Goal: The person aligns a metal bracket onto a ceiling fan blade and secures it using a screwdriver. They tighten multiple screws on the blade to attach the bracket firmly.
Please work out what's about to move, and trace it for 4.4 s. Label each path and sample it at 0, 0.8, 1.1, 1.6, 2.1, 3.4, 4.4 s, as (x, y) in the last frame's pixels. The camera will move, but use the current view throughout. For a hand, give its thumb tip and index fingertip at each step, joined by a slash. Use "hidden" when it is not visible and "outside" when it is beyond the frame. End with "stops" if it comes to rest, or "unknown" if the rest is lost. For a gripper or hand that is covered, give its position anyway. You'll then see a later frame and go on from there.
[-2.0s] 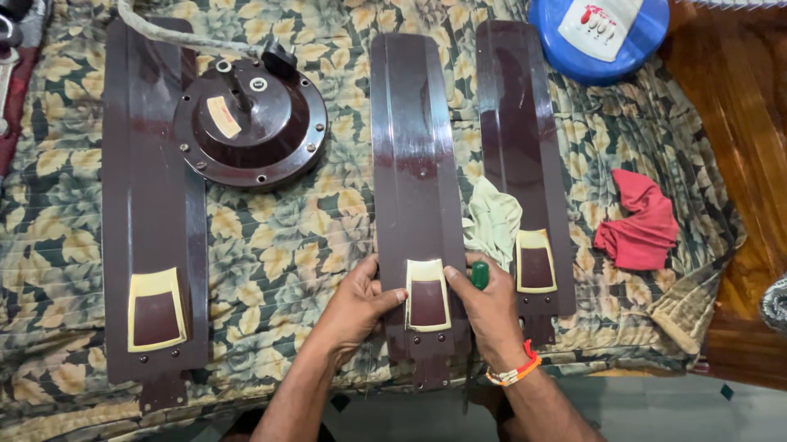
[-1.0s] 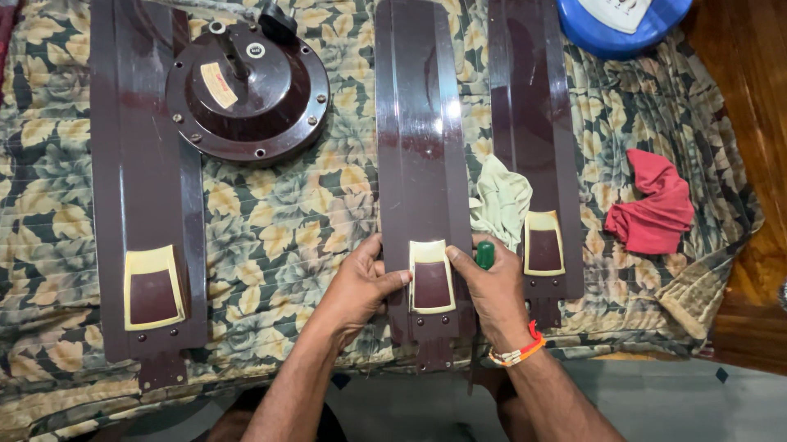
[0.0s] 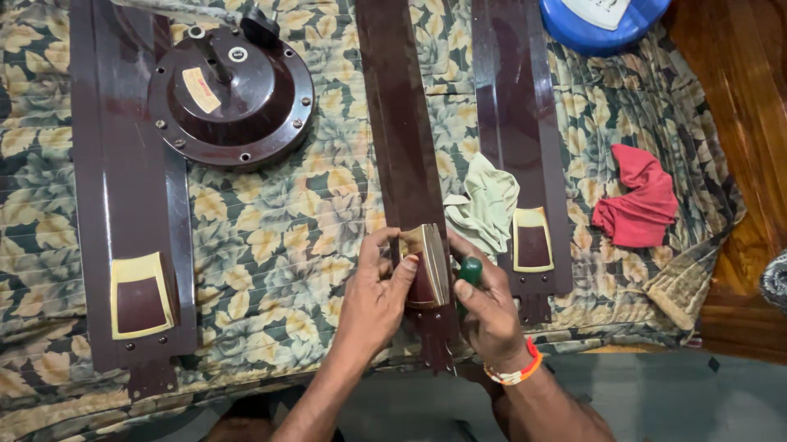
maroon fan blade with gold trim: (406, 153) (386, 174) (387, 172) (393, 168) stops
green-handled screwdriver: (467, 282) (475, 287) (514, 259) (504, 260) (492, 268) (485, 265) (472, 254)
left hand: (413, 260)/(394, 232) (386, 253)/(397, 252) (400, 285)/(406, 262) (408, 278)/(409, 254) (408, 273)/(407, 256) stops
right hand: (459, 283)/(444, 230) (513, 257)/(480, 242) (546, 274)/(555, 245) (533, 259)/(571, 219) (523, 273)/(563, 237) (519, 264)/(557, 230) (498, 249)/(561, 241)

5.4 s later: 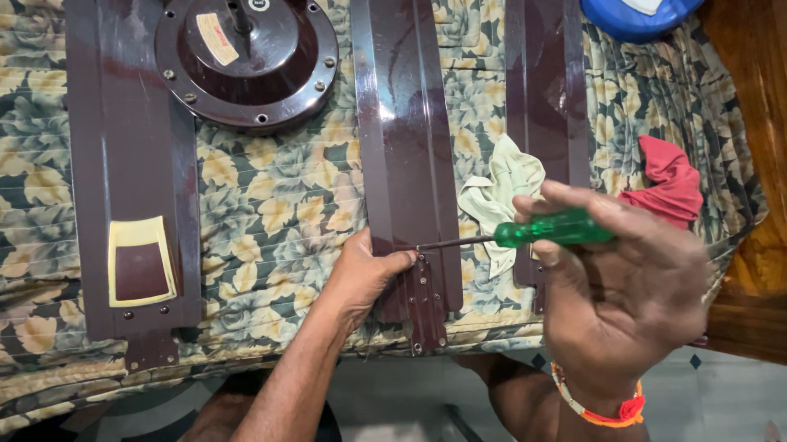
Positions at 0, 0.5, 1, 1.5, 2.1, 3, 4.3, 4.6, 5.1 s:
green-handled screwdriver: (512, 235) (484, 244) (511, 238) (544, 276) (529, 276) (520, 269) (518, 268) (513, 270) (511, 267)
right hand: (548, 231)/(612, 206) (508, 246)/(564, 231) (539, 226)/(601, 218) (573, 262)/(675, 259) (550, 263)/(661, 265) (538, 260)/(639, 254) (530, 257)/(630, 247) (524, 270)/(630, 248) (561, 262)/(615, 252)

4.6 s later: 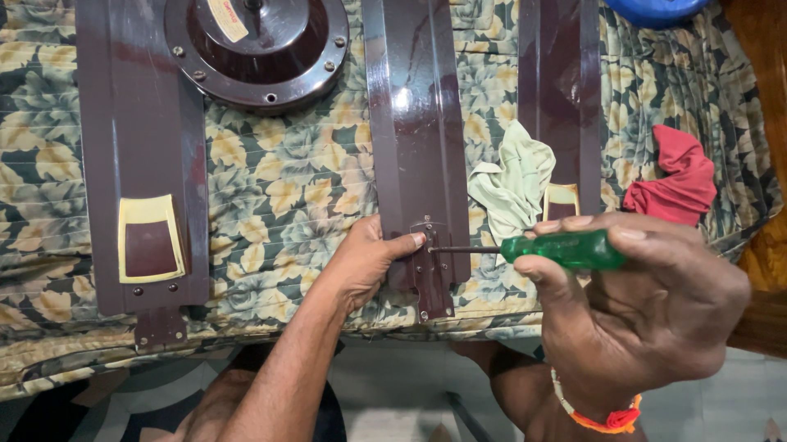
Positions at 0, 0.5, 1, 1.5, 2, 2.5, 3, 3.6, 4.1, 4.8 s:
green-handled screwdriver: (521, 249) (520, 247) (522, 252) (523, 240) (518, 237) (519, 237) (537, 240) (529, 236) (521, 235) (512, 246)
left hand: (419, 238)/(423, 224) (420, 238)/(425, 225) (419, 240)/(423, 224) (425, 245)/(422, 225) (409, 215)/(420, 223) stops
right hand: (533, 250)/(644, 228) (572, 242)/(629, 232) (564, 240)/(645, 253) (550, 235)/(643, 216) (547, 232)/(638, 217) (540, 224)/(634, 233) (574, 227)/(652, 219) (555, 224)/(637, 213) (549, 231)/(628, 212) (538, 238)/(617, 224)

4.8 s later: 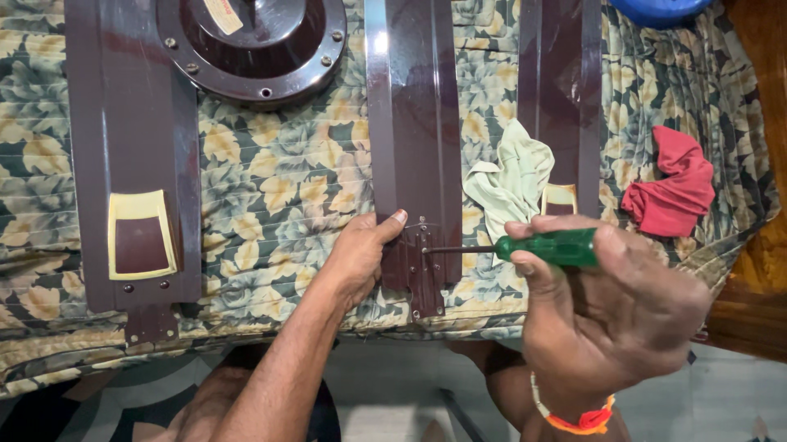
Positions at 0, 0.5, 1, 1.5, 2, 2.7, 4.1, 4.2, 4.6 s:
maroon fan blade with gold trim: (413, 120) (418, 117) (419, 117) (418, 117) (427, 120) (430, 51) (62, 79) (58, 87) (65, 87)
green-handled screwdriver: (510, 248) (523, 244) (520, 247) (516, 250) (612, 226) (558, 280) (587, 270) (590, 269) (572, 281)
left hand: (401, 213)/(415, 220) (402, 213)/(418, 218) (403, 213)/(413, 223) (401, 214)/(419, 221) (415, 230)/(420, 221) (385, 237)/(382, 188) (149, 194)/(59, 191) (175, 198)/(89, 187) (500, 222)/(491, 175)
right hand: (537, 240)/(616, 227) (545, 250)/(632, 225) (542, 247)/(630, 235) (534, 245)/(615, 240) (649, 216)/(757, 219) (586, 266)/(637, 254) (634, 256)/(664, 253) (647, 263)/(666, 260) (625, 260)/(632, 252)

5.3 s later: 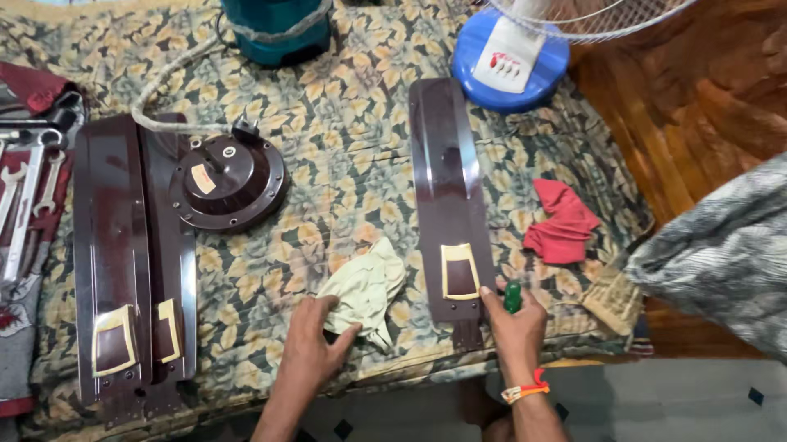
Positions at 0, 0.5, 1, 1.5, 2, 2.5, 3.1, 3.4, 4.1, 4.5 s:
maroon fan blade with gold trim: (450, 203) (405, 204) (382, 202) (373, 199) (369, 199) (385, 184) (377, 206) (366, 208) (352, 189) (350, 183)
green-handled screwdriver: (512, 307) (458, 301) (419, 308) (419, 308) (417, 304) (415, 309) (427, 295) (443, 285) (378, 219) (361, 229)
pale green cloth: (365, 290) (336, 279) (284, 247) (275, 264) stops
left hand: (356, 323)/(335, 300) (339, 308)/(320, 297) (292, 278)/(277, 266) (334, 283)/(328, 269) (351, 302)/(341, 263) (341, 312)/(346, 265) (396, 356)/(398, 310) (405, 346)/(382, 291) (380, 317)/(355, 266) (377, 310)/(360, 270)
right hand: (486, 288)/(499, 287) (433, 292)/(442, 288) (392, 300)/(401, 294) (392, 297)/(398, 292) (393, 290)/(399, 281) (406, 288)/(402, 273) (409, 288)/(412, 269) (428, 276)/(426, 263) (389, 218)/(408, 197) (375, 220)/(388, 193)

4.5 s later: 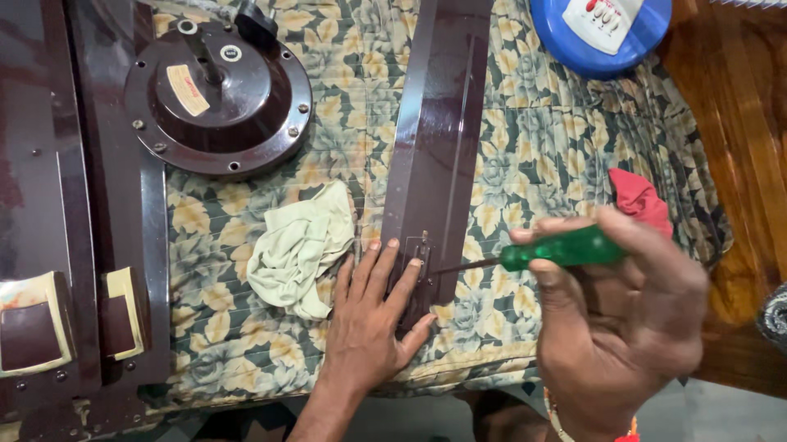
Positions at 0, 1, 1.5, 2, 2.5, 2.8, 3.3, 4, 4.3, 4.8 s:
green-handled screwdriver: (523, 257) (515, 232) (514, 219) (516, 217) (500, 210) (505, 205) (506, 208) (506, 207) (502, 207) (490, 209)
right hand: (545, 244)/(612, 217) (535, 225)/(618, 229) (529, 208)/(615, 202) (536, 207)/(617, 195) (508, 194)/(591, 183) (518, 185)/(599, 181) (521, 193)/(603, 185) (522, 193)/(601, 182) (517, 192)/(589, 187) (510, 193)/(567, 171)

